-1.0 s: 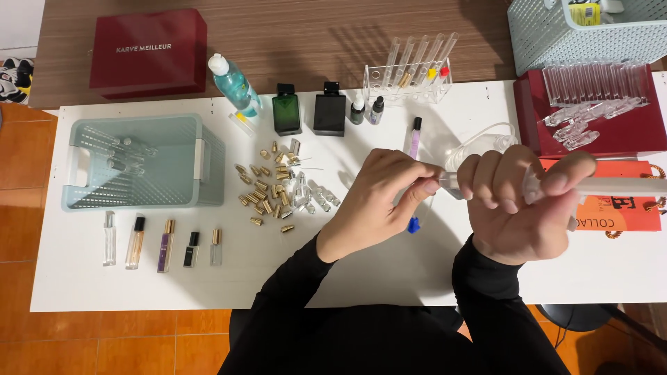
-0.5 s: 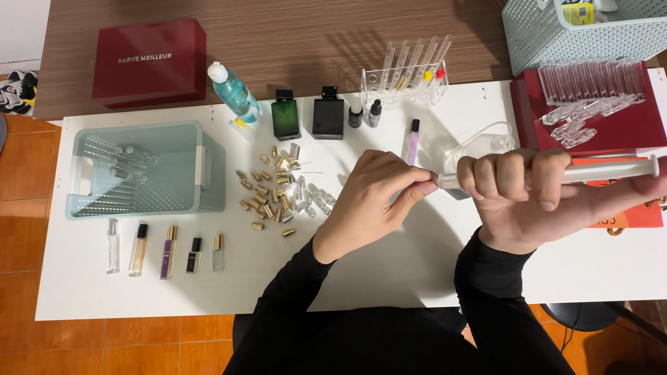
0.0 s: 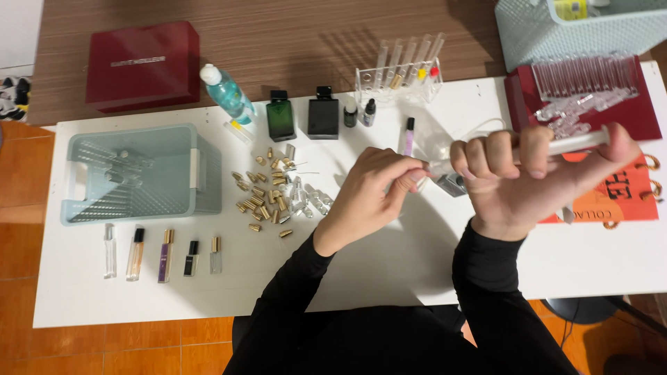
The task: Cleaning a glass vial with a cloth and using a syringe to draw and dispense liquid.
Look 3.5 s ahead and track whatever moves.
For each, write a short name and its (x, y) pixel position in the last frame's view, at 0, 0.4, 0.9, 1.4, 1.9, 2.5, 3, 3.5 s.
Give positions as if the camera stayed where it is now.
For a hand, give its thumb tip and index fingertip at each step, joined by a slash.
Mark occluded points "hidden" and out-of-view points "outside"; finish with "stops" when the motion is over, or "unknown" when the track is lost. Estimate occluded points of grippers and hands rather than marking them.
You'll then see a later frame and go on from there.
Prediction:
clear plastic syringe: (521, 152) (513, 146) (534, 159) (433, 187) (404, 168) (414, 159) (421, 161) (428, 156)
clear tube with blue clamp: (405, 213) (406, 210) (397, 225) (387, 200) (372, 151) (376, 135) (379, 143) (392, 163)
left hand: (416, 175)/(421, 169) (421, 167)/(423, 179) (425, 182)/(423, 202) (318, 120)/(337, 135) (250, 113)/(294, 107) (360, 127)/(364, 112) (365, 139)/(366, 127) (387, 161)/(389, 156)
right hand: (629, 149)/(536, 169) (607, 135)/(530, 166) (648, 147)/(544, 172) (400, 215)/(401, 163) (401, 172)/(388, 160) (407, 165)/(384, 134) (388, 162)/(387, 144) (394, 173)/(409, 162)

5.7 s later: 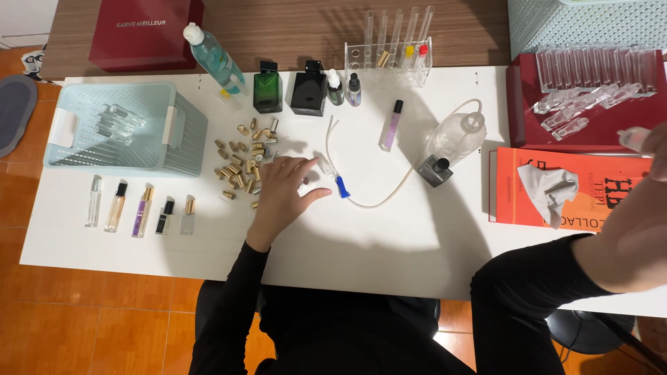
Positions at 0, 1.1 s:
clear plastic syringe: (644, 140) (539, 111)
small clear glass vial: (325, 166) (314, 139)
left hand: (330, 193)/(316, 161) (317, 150)/(306, 134)
right hand: outside outside/(560, 140)

